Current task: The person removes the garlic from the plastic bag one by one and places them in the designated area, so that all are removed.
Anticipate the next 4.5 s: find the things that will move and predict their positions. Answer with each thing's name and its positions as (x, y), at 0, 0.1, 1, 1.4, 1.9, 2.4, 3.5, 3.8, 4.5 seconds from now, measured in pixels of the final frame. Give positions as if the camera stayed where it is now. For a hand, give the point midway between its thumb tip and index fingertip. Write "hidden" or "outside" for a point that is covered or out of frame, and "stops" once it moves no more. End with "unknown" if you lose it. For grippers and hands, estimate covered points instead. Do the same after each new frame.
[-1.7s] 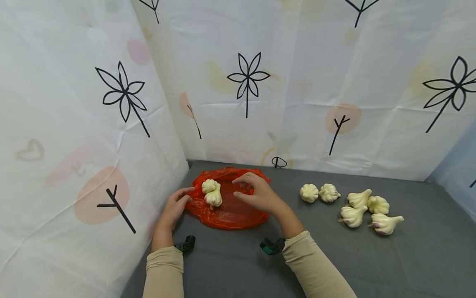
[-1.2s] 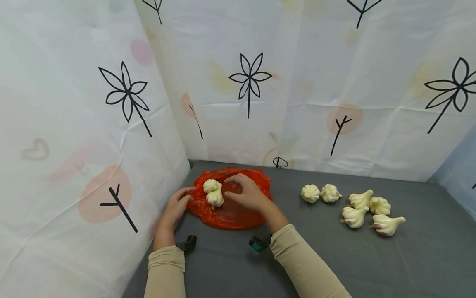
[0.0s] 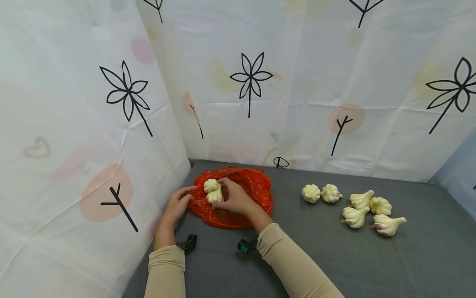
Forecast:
white garlic bulb: (215, 196) (215, 196) (221, 193) (226, 191) (235, 189) (248, 191) (273, 201) (283, 202) (308, 205)
right hand: (213, 193) (213, 193) (219, 190) (224, 189) (235, 187) (247, 189) (274, 199) (284, 200) (309, 204)

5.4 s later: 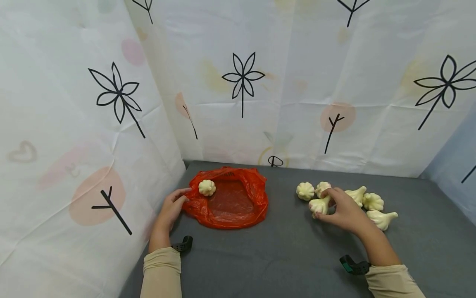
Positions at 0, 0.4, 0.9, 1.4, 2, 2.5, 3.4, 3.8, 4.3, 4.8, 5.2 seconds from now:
right hand: (318, 208) (323, 209) (323, 211) (322, 212) (322, 210) (322, 205) (322, 198) (317, 197) (300, 193) (280, 190) (265, 189)

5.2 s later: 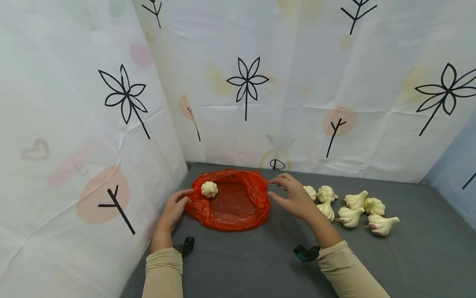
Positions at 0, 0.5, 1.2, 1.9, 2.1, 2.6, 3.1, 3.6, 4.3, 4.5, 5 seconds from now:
white garlic bulb: (210, 190) (210, 190) (210, 190) (210, 190) (209, 189) (208, 189) (211, 190) (217, 190) (226, 186) (231, 185) (244, 187)
right hand: (268, 191) (251, 189) (227, 192) (212, 192) (210, 192) (207, 193) (211, 190) (218, 186) (230, 185) (236, 185) (250, 188)

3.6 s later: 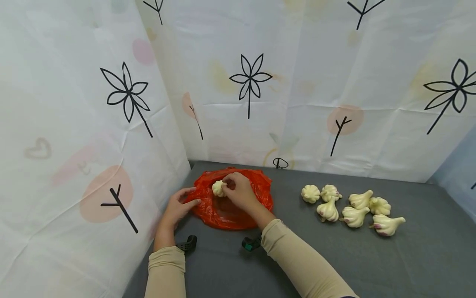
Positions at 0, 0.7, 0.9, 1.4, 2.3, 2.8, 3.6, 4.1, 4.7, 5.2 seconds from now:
white garlic bulb: (219, 189) (229, 185) (234, 184) (246, 186) (275, 194) (292, 197) (304, 207) stops
right hand: (220, 185) (233, 184) (239, 184) (253, 187) (284, 196) (302, 200) (313, 208) stops

